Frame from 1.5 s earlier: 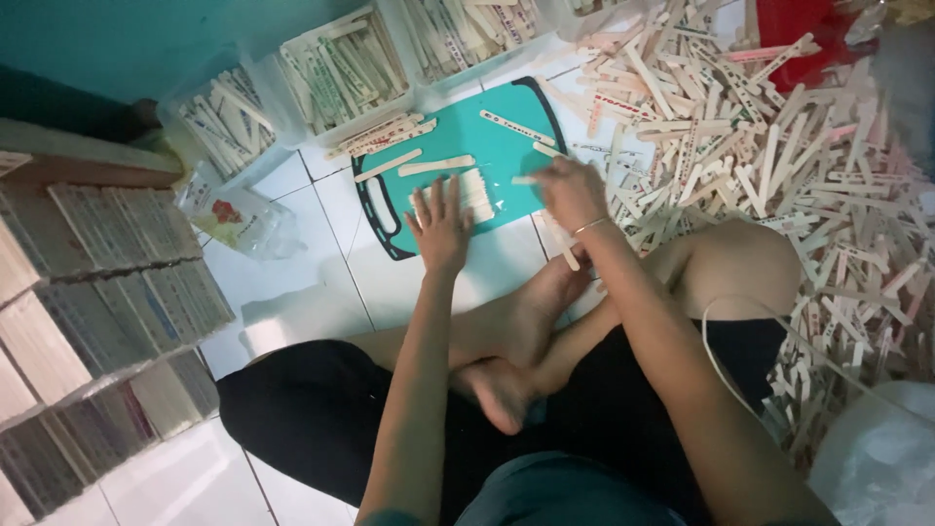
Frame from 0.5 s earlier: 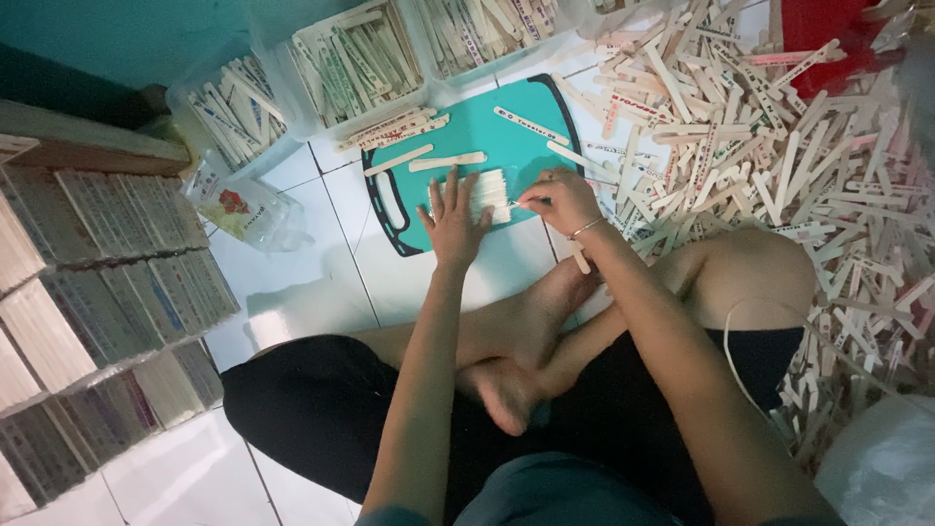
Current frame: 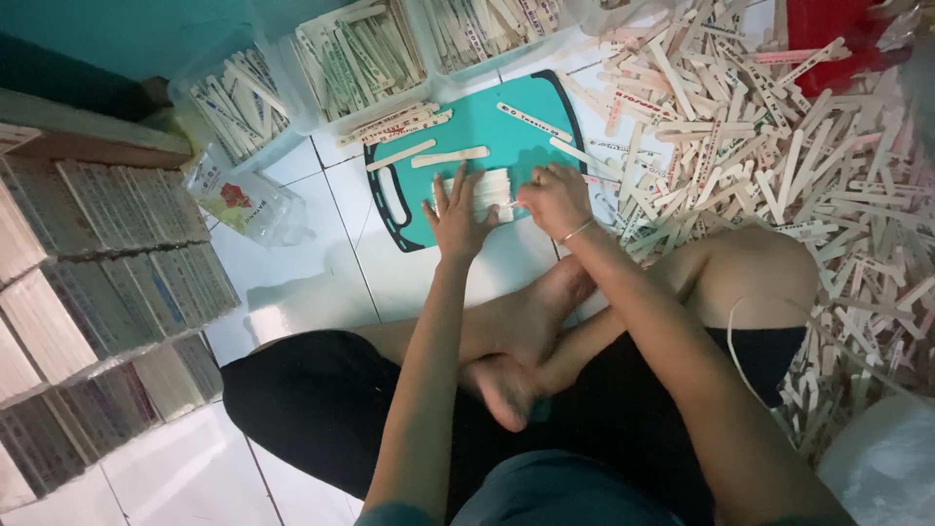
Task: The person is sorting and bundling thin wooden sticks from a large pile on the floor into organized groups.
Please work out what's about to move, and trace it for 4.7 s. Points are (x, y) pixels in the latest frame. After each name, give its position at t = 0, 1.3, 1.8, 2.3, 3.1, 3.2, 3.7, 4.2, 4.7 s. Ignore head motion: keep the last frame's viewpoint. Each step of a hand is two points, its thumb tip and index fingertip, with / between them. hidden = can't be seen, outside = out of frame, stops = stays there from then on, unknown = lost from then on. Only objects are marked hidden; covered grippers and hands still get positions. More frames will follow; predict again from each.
plastic-wrapped bundle of sticks: (479, 196) (474, 198) (472, 199) (476, 199) (486, 203) (496, 221) (523, 279) (525, 262) (502, 249)
left hand: (495, 213)/(481, 174) (492, 216)/(476, 177) (490, 215)/(474, 176) (488, 207)/(479, 173) (508, 237)/(467, 181) (514, 249)/(475, 203) (515, 270)/(517, 263) (518, 272)/(516, 267) (486, 254)/(465, 251)
right hand: (523, 202)/(533, 202) (523, 206)/(528, 210) (515, 206)/(519, 207) (575, 192)/(573, 187) (500, 213)/(505, 184) (507, 224)/(507, 203) (532, 269)/(529, 270) (538, 253)/(537, 247) (516, 252)/(529, 227)

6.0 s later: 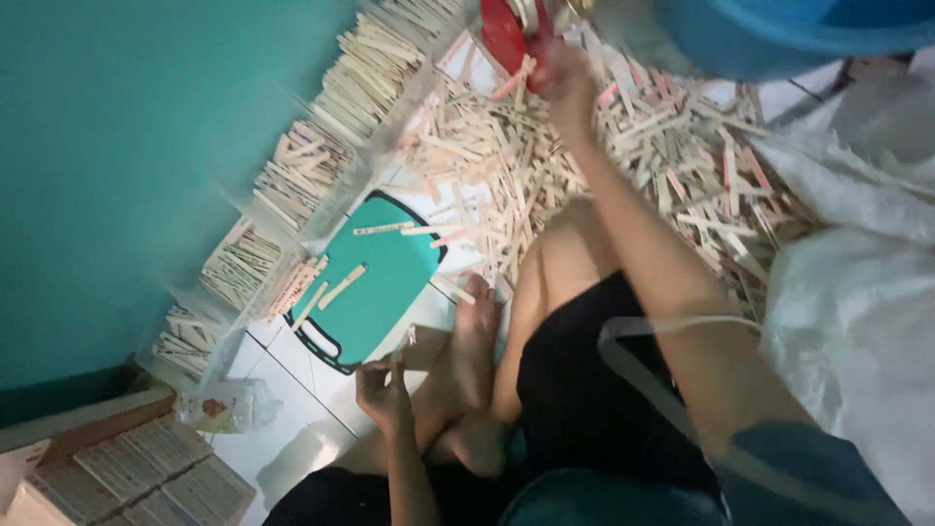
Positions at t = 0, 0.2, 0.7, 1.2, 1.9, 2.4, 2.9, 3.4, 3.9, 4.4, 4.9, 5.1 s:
plastic-wrapped bundle of sticks: (400, 352) (397, 339) (393, 329) (412, 317) (397, 360) (327, 371) (304, 439) stops
handful of wooden sticks: hidden hidden hidden hidden hidden hidden hidden hidden (549, 165) (518, 155) (493, 133) (480, 125)
left hand: (400, 360)/(388, 369) (394, 353)/(381, 364) (396, 341)/(377, 347) (410, 330)/(395, 343) (385, 361)/(364, 390) (330, 390)/(313, 382) (351, 353)/(305, 349) (407, 249)/(399, 217) (481, 203)/(466, 203) (503, 165)/(498, 178) (517, 157)/(490, 168) (530, 160)/(490, 150)
right hand: (547, 77)/(546, 58) (561, 9)/outside (570, 61)/(575, 53) (534, 113)/(534, 107) (413, 344)/(411, 314) (390, 356)/(369, 323) (526, 185)/(574, 105) (566, 168)/(619, 104) (556, 168)/(599, 117) (507, 181)/(543, 146) (524, 190)/(522, 165) (541, 139)/(526, 127)

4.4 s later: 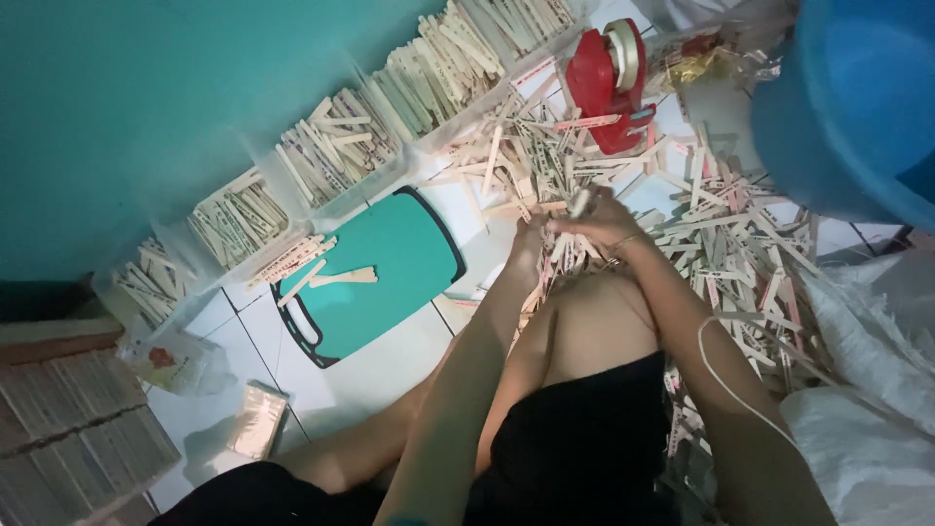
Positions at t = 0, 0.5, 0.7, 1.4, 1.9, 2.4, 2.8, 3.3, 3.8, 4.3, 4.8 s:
clear plastic sheet: hidden hidden hidden hidden hidden hidden hidden hidden (290, 363) (327, 350) (360, 326)
handful of wooden sticks: (562, 202) (545, 173) (535, 163) (506, 161) (531, 189) (551, 210) (555, 205) (558, 200) (520, 214) (513, 180) (579, 172)
flat wooden stick: (343, 278) (343, 278) (343, 278) (343, 278) (349, 284) (305, 298) stops
left hand: (544, 207)/(531, 214) (567, 211)/(530, 207) (580, 219)/(537, 191) (561, 264)/(529, 220) (357, 301)/(353, 279) (231, 390)/(225, 386) (210, 375)/(231, 376) (209, 387)/(209, 380) (246, 359)/(247, 357) (363, 344)/(338, 344) (420, 330)/(408, 307)
right hand: (545, 227)/(587, 198) (556, 237)/(559, 208) (590, 192)/(576, 174) (535, 229)/(538, 150) (544, 245)/(538, 173) (562, 248)/(582, 199) (571, 256)/(576, 194) (573, 245)/(588, 211) (549, 245)/(544, 200) (529, 220)/(543, 187) (542, 196)/(582, 173)

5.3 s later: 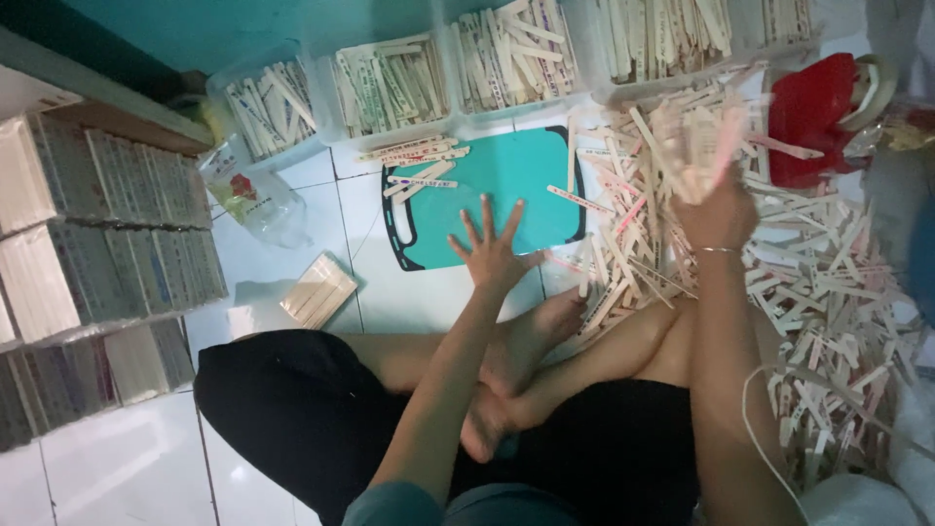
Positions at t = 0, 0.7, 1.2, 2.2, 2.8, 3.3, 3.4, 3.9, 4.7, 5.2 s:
clear plastic sheet: (475, 237) (466, 232) (464, 236) (461, 211) stops
handful of wooden sticks: (698, 149) (755, 152) (750, 169) (754, 164) (726, 191) (696, 197) (687, 195) (672, 200) (641, 201) (613, 171)
left hand: (544, 253)/(519, 203) (484, 240)/(481, 213) (513, 240)/(521, 239) (670, 257)/(647, 145) (701, 221)/(676, 179) (679, 213)/(677, 187) (683, 208)/(674, 191) (662, 213)/(652, 183) (639, 204)/(631, 179) (635, 160)/(613, 141)
right hand: (663, 190)/(724, 170) (692, 190)/(753, 164) (699, 183)/(734, 169) (701, 191)/(731, 178) (876, 187)/(848, 185) (725, 173)/(756, 150) (712, 172)/(728, 151) (712, 168)/(748, 145) (649, 185)/(675, 159) (628, 219)/(646, 171)

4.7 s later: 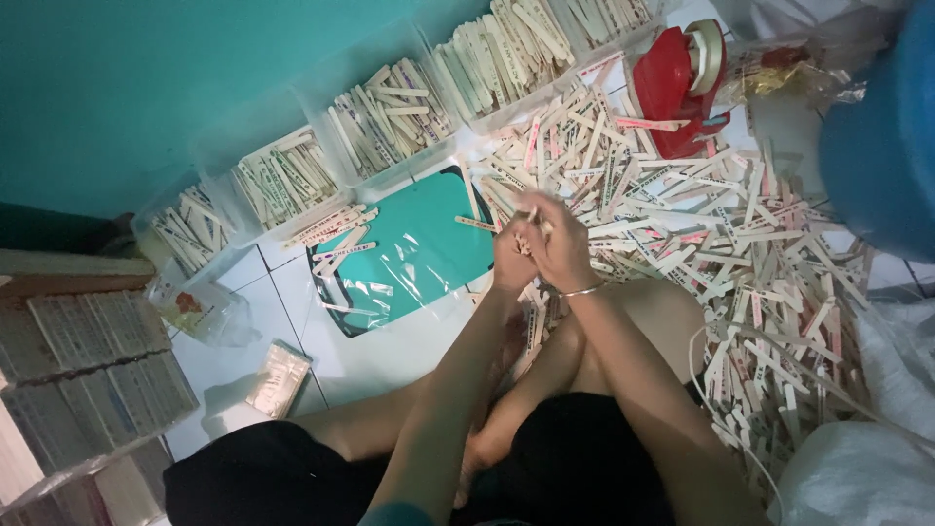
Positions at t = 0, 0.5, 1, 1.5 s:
handful of wooden sticks: (532, 231) (501, 210) (477, 195) (522, 230)
left hand: (543, 230)/(530, 210) (516, 196)/(498, 184) (498, 184)/(469, 166) (543, 238)/(528, 213)
right hand: (516, 220)/(530, 192) (527, 250)/(527, 204) (580, 232)/(600, 189) (525, 217)/(529, 192)

